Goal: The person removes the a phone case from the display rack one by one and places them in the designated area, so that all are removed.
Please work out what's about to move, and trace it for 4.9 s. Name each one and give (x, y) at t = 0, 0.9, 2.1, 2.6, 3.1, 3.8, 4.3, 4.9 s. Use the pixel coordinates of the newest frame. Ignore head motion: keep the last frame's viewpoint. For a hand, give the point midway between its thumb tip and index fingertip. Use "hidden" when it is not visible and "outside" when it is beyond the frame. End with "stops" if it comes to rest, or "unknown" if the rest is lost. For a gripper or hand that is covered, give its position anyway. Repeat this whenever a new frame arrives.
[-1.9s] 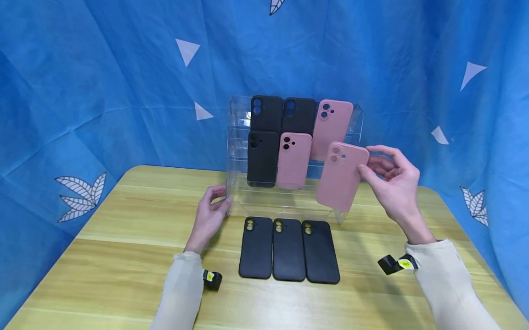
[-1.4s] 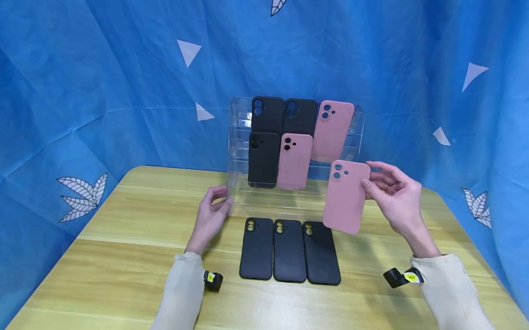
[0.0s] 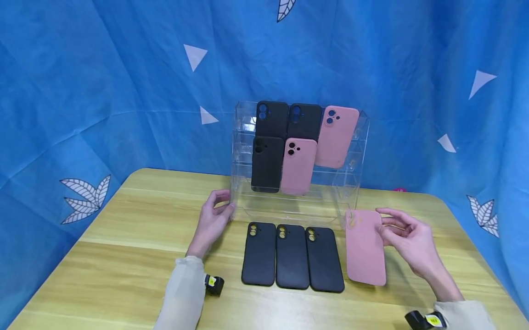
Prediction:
pink phone case: (365, 247) (359, 255) (353, 263) stops
right hand: (376, 219) (367, 225) (357, 237) (359, 237) (362, 228) (353, 214) (344, 198) (335, 181)

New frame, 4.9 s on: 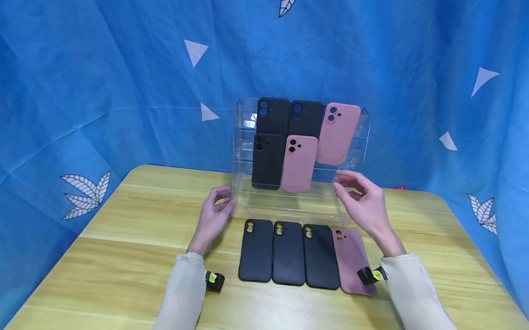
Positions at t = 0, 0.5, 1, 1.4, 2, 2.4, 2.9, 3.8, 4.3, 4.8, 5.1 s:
pink phone case: (299, 163) (299, 163) (299, 163) (299, 163) (299, 163) (300, 163) (300, 164) (306, 158) (307, 161) (318, 174) (325, 181)
right hand: (336, 179) (332, 165) (328, 155) (322, 153) (318, 150) (318, 152) (318, 152) (324, 148) (327, 150) (338, 162) (346, 169)

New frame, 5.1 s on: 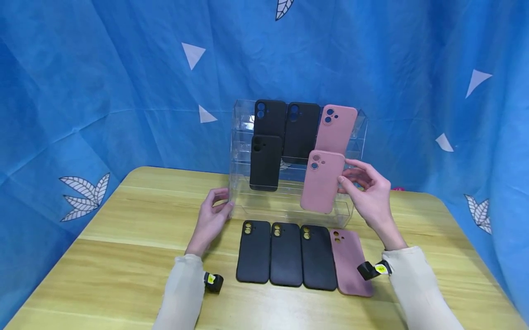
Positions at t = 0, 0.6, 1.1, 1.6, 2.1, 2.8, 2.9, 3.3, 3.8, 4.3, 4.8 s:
pink phone case: (322, 182) (333, 199) (346, 210) (363, 224) (379, 243) (383, 258) (382, 259) (380, 261) stops
right hand: (343, 170) (354, 187) (369, 198) (387, 210) (399, 224) (400, 235) (397, 235) (392, 238) (391, 240) (394, 240) (393, 227)

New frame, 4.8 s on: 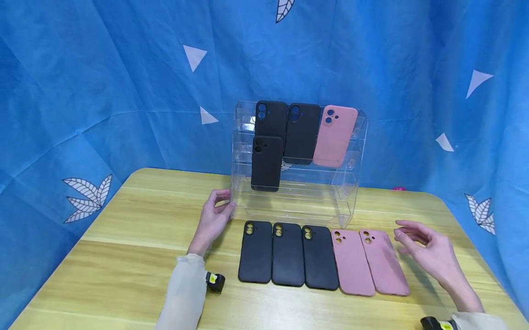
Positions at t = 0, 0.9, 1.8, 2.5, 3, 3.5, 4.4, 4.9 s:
right hand: (394, 226) (377, 202) (352, 181) (326, 170) (307, 164) (291, 162) (281, 159) (283, 157)

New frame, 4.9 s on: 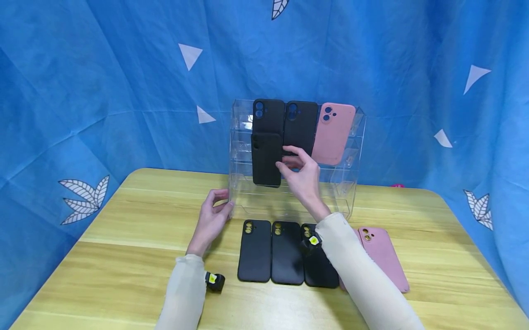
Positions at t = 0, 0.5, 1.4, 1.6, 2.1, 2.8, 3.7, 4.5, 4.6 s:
black phone case: (267, 159) (272, 156) (285, 163) (291, 166) (306, 175) (327, 190) (362, 206) (389, 220) (391, 222)
right hand: (281, 155) (287, 151) (301, 158) (307, 161) (323, 170) (345, 184) (379, 199) (406, 214) (408, 215)

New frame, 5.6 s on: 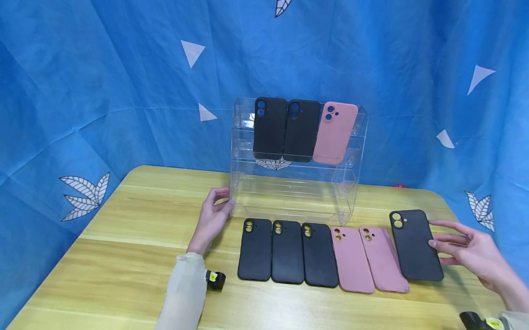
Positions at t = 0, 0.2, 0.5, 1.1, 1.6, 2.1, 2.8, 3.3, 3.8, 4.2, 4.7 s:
black phone case: (417, 246) (420, 250) (420, 253) (418, 259) (418, 262) (418, 256) stops
left hand: (235, 195) (235, 196) (235, 195) (235, 195) (235, 196) (235, 196) (235, 195) (234, 195) (232, 179) (237, 156) (248, 128)
right hand: (426, 230) (428, 235) (428, 240) (425, 246) (423, 248) (422, 238) (403, 213) (382, 199) (366, 184) (359, 175) (356, 175)

